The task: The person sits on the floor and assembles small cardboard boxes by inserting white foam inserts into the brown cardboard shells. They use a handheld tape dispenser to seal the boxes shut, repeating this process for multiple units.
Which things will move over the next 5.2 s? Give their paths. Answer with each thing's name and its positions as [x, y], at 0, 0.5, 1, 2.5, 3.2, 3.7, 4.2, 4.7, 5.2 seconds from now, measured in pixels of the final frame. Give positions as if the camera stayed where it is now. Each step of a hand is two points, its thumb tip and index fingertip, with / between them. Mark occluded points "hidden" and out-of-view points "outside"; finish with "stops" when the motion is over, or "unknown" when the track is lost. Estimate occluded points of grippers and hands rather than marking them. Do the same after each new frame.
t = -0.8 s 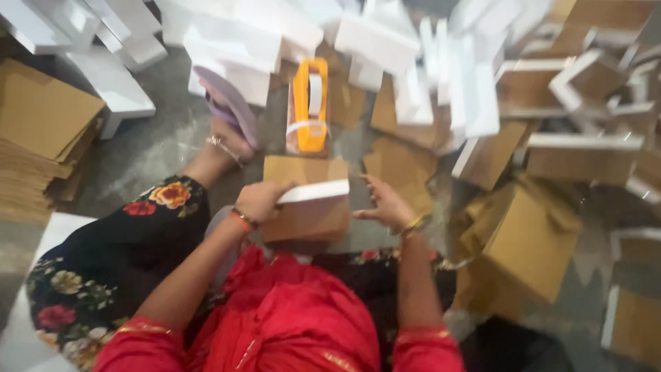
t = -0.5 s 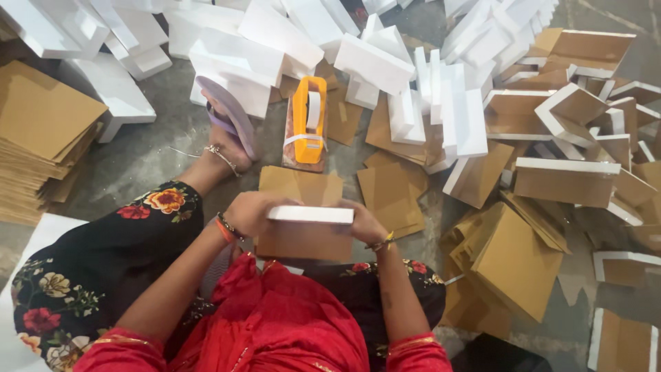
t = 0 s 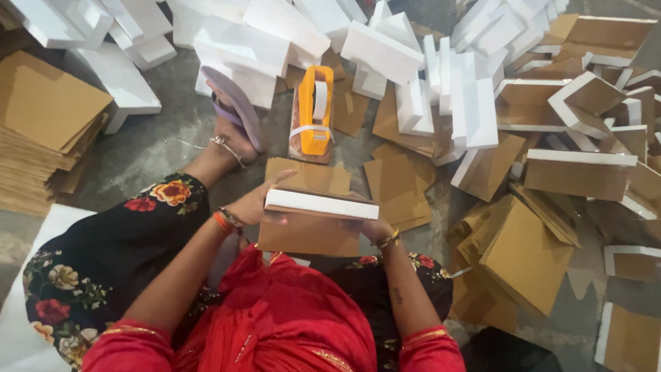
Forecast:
white foam insert with brown cardboard lining: [320, 213] [318, 216] [316, 214] [291, 201] [291, 194] [290, 196] [282, 200] [287, 203] [295, 198]
left hand: [285, 225]/[294, 173] [283, 223]/[290, 216] [281, 222]/[287, 211] [308, 193]/[313, 177] [311, 185]/[314, 173] [308, 191]/[313, 174] [302, 190]/[309, 180] [305, 198]/[308, 182] [313, 195]/[317, 172]
right hand: [341, 219]/[337, 205] [336, 227]/[335, 208] [335, 226]/[333, 205] [316, 193]/[314, 184] [335, 171]/[337, 174] [329, 194]/[336, 182] [312, 165]/[323, 170] [324, 181]/[320, 177] [323, 197]/[328, 185]

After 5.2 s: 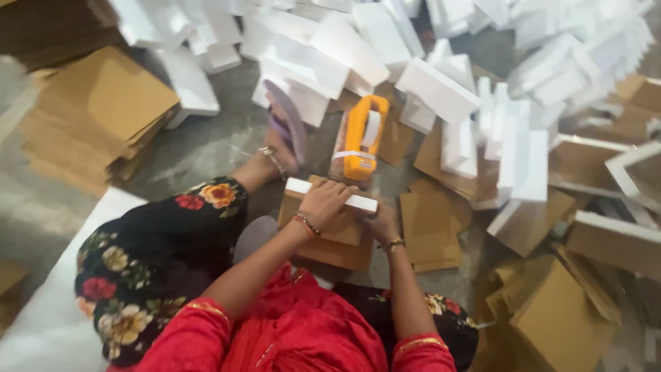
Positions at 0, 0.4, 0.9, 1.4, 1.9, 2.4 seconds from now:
white foam insert with brown cardboard lining: [328, 211] [329, 207] [361, 212] [370, 214] [373, 214] [377, 218]
left hand: [348, 210]/[354, 189] [287, 190]/[292, 179] [319, 201]/[322, 188] [335, 204]/[335, 188] [343, 209]/[347, 191] [344, 211]/[346, 193]
right hand: [354, 213]/[360, 201] [359, 209]/[363, 195] [352, 146]/[357, 152] [350, 213]/[348, 216] [349, 213]/[343, 220] [359, 189]/[362, 188]

